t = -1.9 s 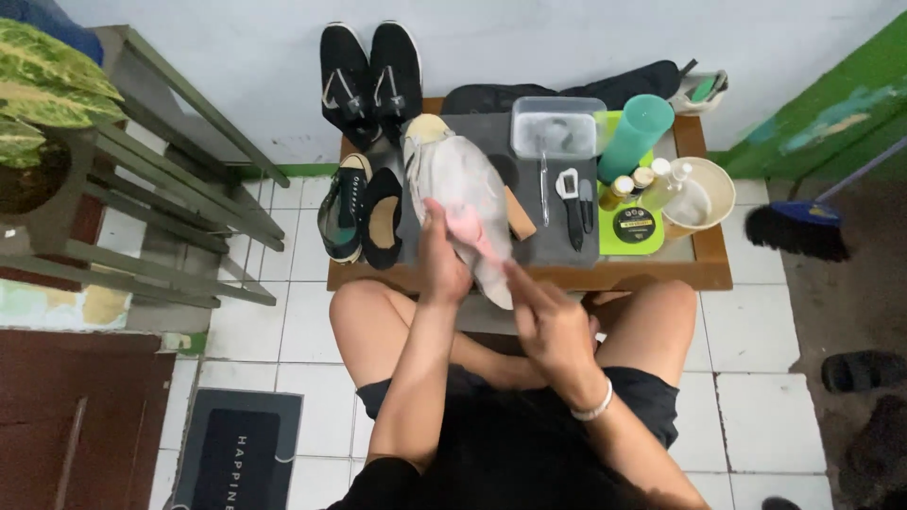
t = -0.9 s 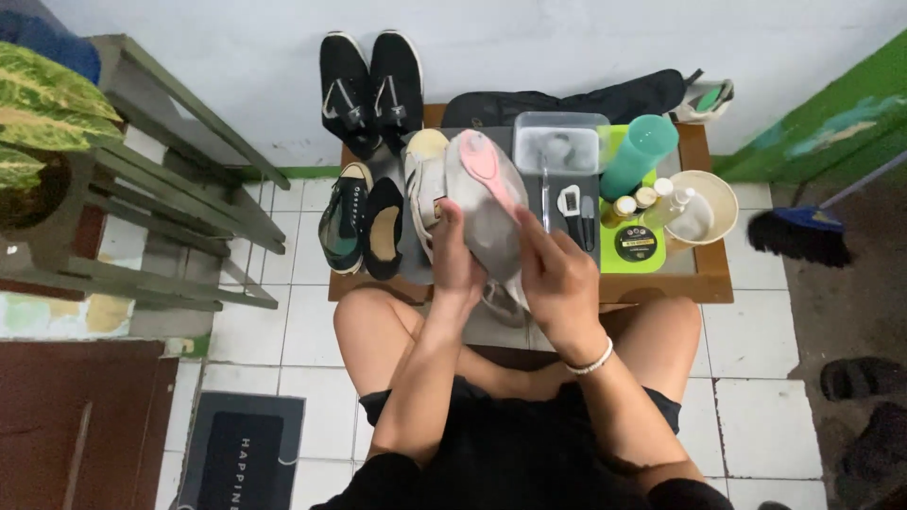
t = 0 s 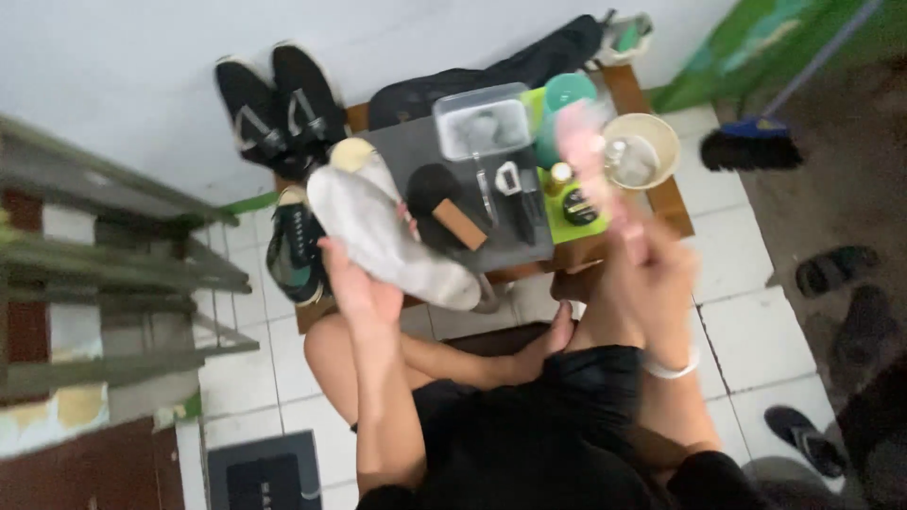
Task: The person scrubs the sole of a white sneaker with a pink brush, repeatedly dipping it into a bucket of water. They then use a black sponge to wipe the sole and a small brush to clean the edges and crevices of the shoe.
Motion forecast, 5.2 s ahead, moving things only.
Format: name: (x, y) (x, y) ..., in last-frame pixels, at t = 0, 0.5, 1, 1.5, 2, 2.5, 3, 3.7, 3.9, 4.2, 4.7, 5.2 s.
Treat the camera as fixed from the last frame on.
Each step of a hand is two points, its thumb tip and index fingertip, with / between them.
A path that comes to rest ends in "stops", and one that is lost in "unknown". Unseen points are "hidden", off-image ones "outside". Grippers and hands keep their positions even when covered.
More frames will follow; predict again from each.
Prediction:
grey-white shoe insole: (390, 244) (421, 248) (422, 250) (415, 248) (422, 245) (438, 247) (463, 227) (427, 186) (405, 182) (423, 182) (422, 196) (416, 204)
pink long-handled brush: (592, 167) (629, 154) (627, 158) (643, 159) (651, 160) (649, 163) (659, 93) (438, 196) (430, 220) (435, 195) (424, 172) (425, 168)
left hand: (321, 227)/(350, 199) (363, 226)/(387, 196) (370, 231)/(391, 197) (364, 234)/(396, 203) (376, 235)/(410, 206) (387, 233)/(420, 205) (412, 213)/(449, 188) (388, 198)/(428, 175) (371, 198)/(414, 175) (386, 200)/(429, 180) (385, 209)/(411, 190) (370, 197)/(404, 189)
right hand: (619, 223)/(608, 231) (650, 167)/(650, 168) (644, 164)/(648, 169) (662, 174)/(664, 176) (660, 186)/(662, 178) (658, 192)/(657, 183) (672, 160)/(673, 133) (486, 241)/(470, 217) (474, 265)/(459, 240) (480, 246)/(468, 217) (474, 211)/(455, 187) (473, 204)/(467, 198)

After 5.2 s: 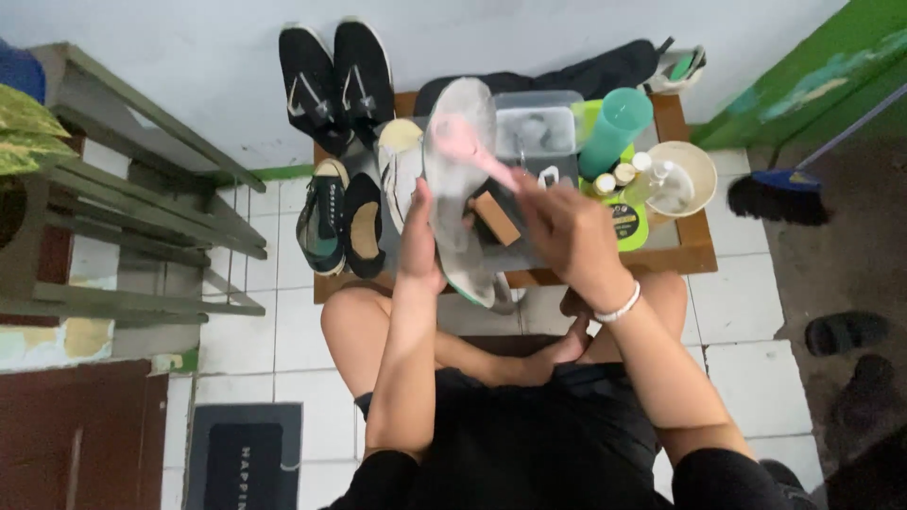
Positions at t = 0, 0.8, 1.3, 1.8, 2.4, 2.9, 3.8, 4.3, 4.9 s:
grey-white shoe insole: (458, 191) (450, 223) (453, 208) (459, 212) (473, 208) (459, 178) (401, 173) (415, 159) (406, 202)
pink long-handled brush: (479, 156) (497, 173) (494, 185) (504, 162) (504, 159) (470, 206) (472, 269) (476, 238) (677, 108)
left hand: (417, 174)/(448, 175) (414, 191)/(448, 190) (423, 186)/(431, 172) (429, 186)/(438, 172) (439, 195)/(444, 177) (421, 183)/(432, 166) (361, 176)/(397, 156) (382, 176)/(419, 161) (364, 214)/(399, 180)
right hand: (518, 200)/(512, 193) (551, 207)/(537, 194) (540, 222)/(529, 207) (535, 208)/(532, 191) (536, 206)/(531, 188) (504, 245)/(496, 223) (513, 306)/(500, 281) (510, 278)/(502, 264) (718, 135)/(722, 139)

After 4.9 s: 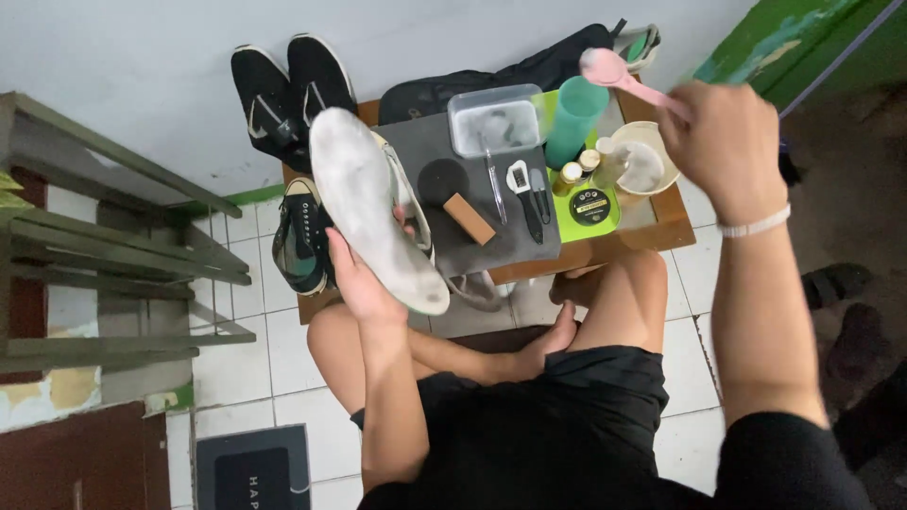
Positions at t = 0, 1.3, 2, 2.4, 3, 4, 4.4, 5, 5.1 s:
grey-white shoe insole: (371, 213) (382, 248) (387, 247) (395, 246) (418, 249) (426, 261) (413, 249) (401, 227) (399, 226)
pink long-handled brush: (631, 85) (560, 62) stops
round black sponge: (442, 181) (442, 181) (442, 181) (450, 181) (389, 201) (416, 253) (443, 224) (406, 270) (407, 284)
wooden block brush: (469, 218) (489, 191) hidden hidden (485, 201) stops
left hand: (330, 230)/(362, 191) (331, 242)/(369, 216) (342, 244)/(371, 216) (349, 239)/(386, 216) (366, 228)/(404, 219) (364, 183)/(427, 184) (349, 208)/(415, 180) (322, 205)/(389, 157) (317, 201)/(388, 153)
right hand: (674, 107)/(678, 112) (490, 211)/(506, 179) (443, 195)/(457, 160) (451, 186)/(454, 176) (418, 222)/(377, 191) (435, 270)/(401, 250) (473, 244)/(443, 212) (427, 284)/(388, 268) (435, 291)/(396, 280)

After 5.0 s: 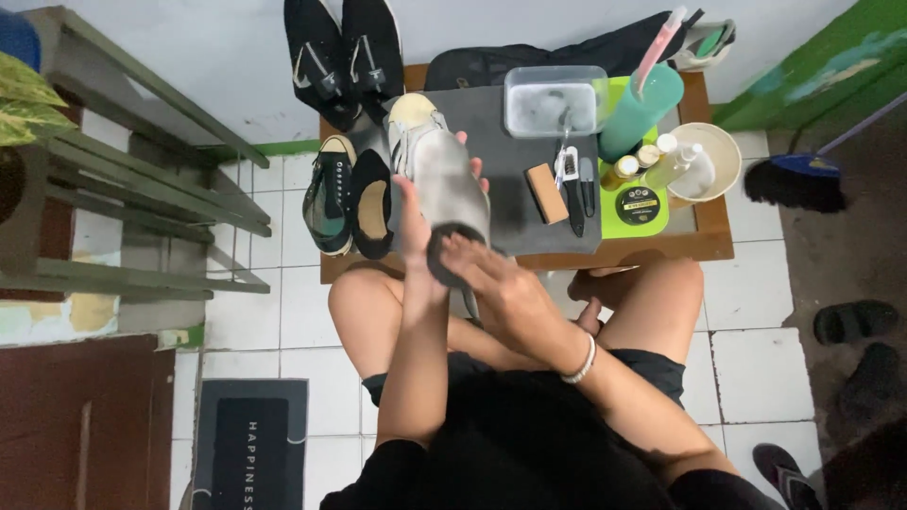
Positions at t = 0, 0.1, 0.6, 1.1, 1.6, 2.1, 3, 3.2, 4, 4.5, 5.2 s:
grey-white shoe insole: (451, 205) (448, 204) (445, 200) (464, 202) (456, 172) (451, 161) (428, 134) (428, 154) (394, 173) (424, 226) (436, 253)
round black sponge: (456, 252) (456, 268) (451, 232) (494, 227) (501, 160) (471, 229) (473, 234) (474, 291) (515, 271) (517, 172) (517, 172)
left hand: (375, 172)/(449, 130) (370, 166)/(447, 126) (376, 164)/(440, 138) (403, 142)/(449, 107) (421, 179)/(460, 160) (410, 174)/(473, 149) (404, 172)/(440, 125) (384, 139)/(425, 102) (342, 195)/(399, 157) (381, 226)/(428, 206) (395, 251)/(446, 205)
right hand: (476, 270)/(438, 248) (484, 279)/(446, 262) (464, 256)/(431, 227) (528, 220)/(501, 199) (534, 169)/(511, 143) (487, 249)/(457, 231) (495, 266)/(457, 242) (503, 310)/(470, 289) (536, 274)/(533, 278) (495, 235)/(490, 223) (620, 384)/(627, 361)

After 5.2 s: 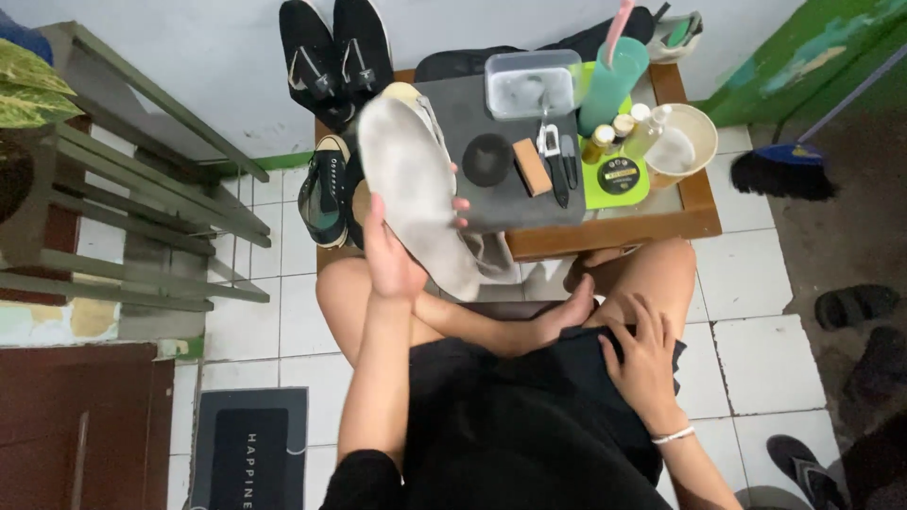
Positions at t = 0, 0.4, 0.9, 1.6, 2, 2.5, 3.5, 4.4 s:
grey-white shoe insole: (414, 198) (401, 152) (454, 137) (470, 132) (514, 113) (587, 14) (508, 81) (478, 96)
left hand: (376, 194)/(422, 155) (348, 143)/(415, 93) (383, 99)/(478, 56) (387, 61)/outside (486, 40)/outside outside (468, 34)/(518, 16) (422, 61)/(486, 56)
right hand: (602, 341)/(607, 319) (514, 406)/(496, 404) (625, 352)/(615, 325) (767, 285)/(784, 231) (523, 287)/(521, 280) (543, 251)/(546, 218) (597, 291)/(612, 263) (546, 271)/(561, 244)

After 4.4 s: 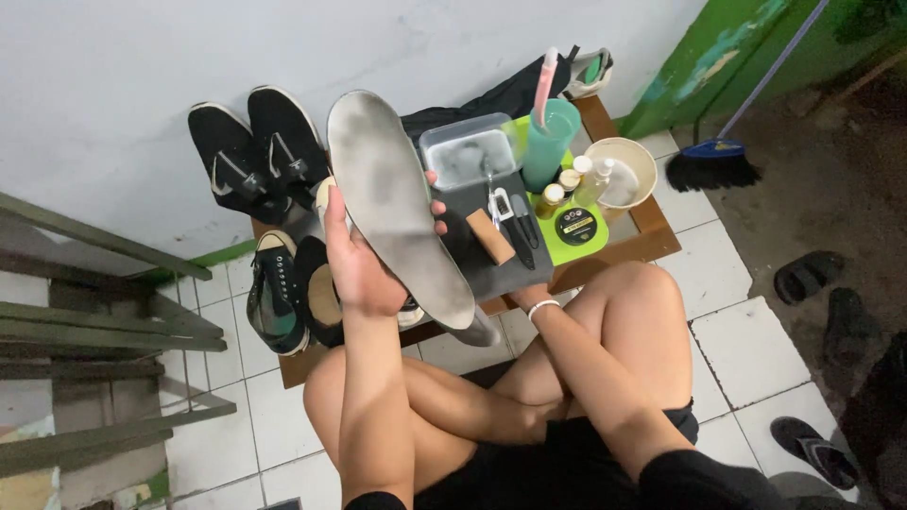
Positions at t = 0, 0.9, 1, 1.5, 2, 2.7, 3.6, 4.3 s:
grey-white shoe insole: (397, 210) (391, 217) (390, 224) (394, 229) (383, 224) (377, 231) (393, 233) (404, 237)
left hand: (323, 187)/(396, 166) (315, 198)/(389, 169) (322, 201)/(394, 172) (331, 203)/(395, 179) (327, 203)/(379, 172) (323, 213)/(365, 178) (337, 210)/(391, 183) (348, 211)/(410, 188)
right hand: (516, 325)/(524, 292) (501, 194)/(508, 202) (492, 197)/(505, 203) (497, 200)/(513, 210) (535, 306)/(541, 299) (437, 359)/(430, 321) (440, 335)/(438, 301) (442, 319)/(442, 289)

